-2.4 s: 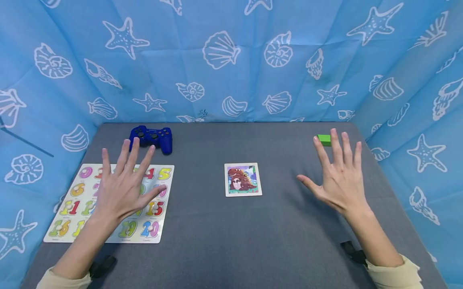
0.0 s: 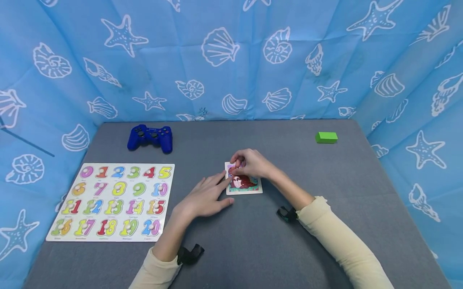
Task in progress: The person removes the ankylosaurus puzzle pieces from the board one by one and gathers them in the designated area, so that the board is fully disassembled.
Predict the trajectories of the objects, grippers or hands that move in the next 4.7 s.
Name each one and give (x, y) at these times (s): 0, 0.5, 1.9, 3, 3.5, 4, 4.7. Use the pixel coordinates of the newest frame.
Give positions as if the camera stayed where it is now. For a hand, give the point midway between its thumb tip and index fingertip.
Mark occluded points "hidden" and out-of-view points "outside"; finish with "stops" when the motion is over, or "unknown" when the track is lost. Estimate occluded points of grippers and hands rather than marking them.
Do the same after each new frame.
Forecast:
purple and red corner puzzle piece: (231, 169) (233, 170) (234, 170) (234, 166) (248, 166) (269, 159) (269, 159)
right hand: (236, 168) (238, 170) (237, 167) (239, 166) (255, 164) (275, 157) (276, 158)

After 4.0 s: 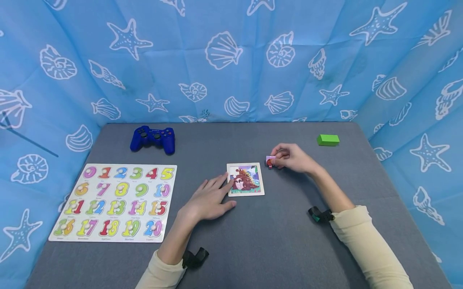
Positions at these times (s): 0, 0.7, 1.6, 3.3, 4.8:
purple and brown edge puzzle piece: (244, 170) (244, 170) (244, 170) (245, 169) (269, 165)
right hand: (276, 160) (278, 160) (256, 167) (243, 172) (269, 167)

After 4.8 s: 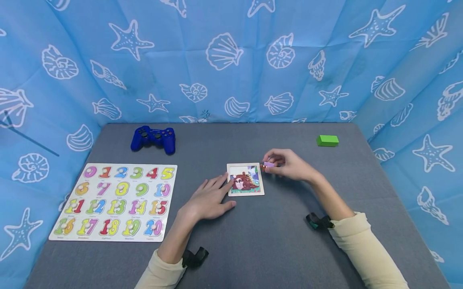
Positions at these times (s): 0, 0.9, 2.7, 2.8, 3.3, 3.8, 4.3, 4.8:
purple and brown edge puzzle piece: (268, 165) (285, 160) stops
right hand: (269, 168) (287, 161) (283, 160) (282, 160) (266, 167) (255, 172) stops

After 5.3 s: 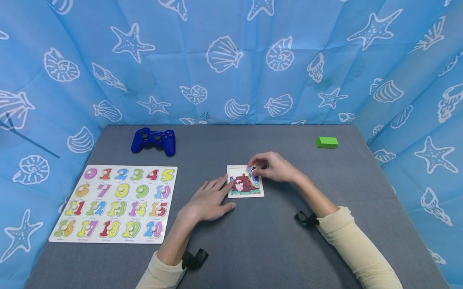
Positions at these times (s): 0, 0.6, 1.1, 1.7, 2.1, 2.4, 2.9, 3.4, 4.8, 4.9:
purple, white and green corner puzzle piece: (253, 170) (271, 166) (286, 161) (294, 163) stops
right hand: (255, 171) (274, 165) (290, 160) (299, 162) (298, 163) (298, 163) (289, 162) (257, 174) (239, 180) (239, 180)

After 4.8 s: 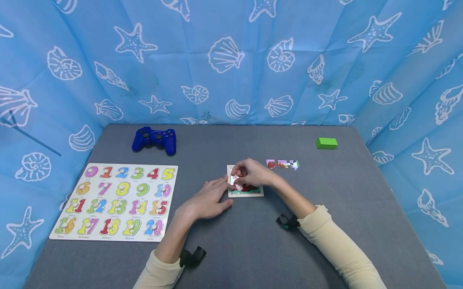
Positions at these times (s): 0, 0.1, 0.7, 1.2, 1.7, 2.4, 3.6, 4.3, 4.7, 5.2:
blue and pink dinosaur face puzzle piece: (234, 180) (234, 180) (235, 181) (243, 179) (266, 172) (273, 174) hidden hidden hidden hidden
right hand: (239, 180) (239, 180) (239, 181) (249, 178) (271, 171) (279, 172) (271, 173) (253, 175) (248, 178) (248, 181)

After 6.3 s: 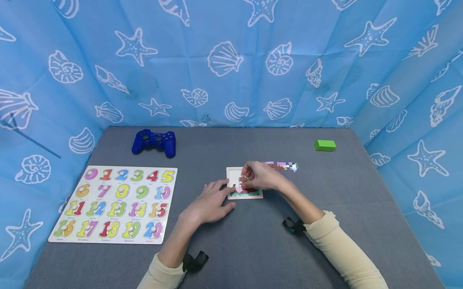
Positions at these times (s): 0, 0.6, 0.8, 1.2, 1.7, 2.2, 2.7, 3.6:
dark red center puzzle piece: (244, 180) (247, 181) (248, 180) (258, 180) (280, 175) (285, 174) (284, 175) hidden
right hand: (247, 181) (252, 181) (254, 181) (265, 180) (287, 174) (290, 173) (290, 173) (261, 181)

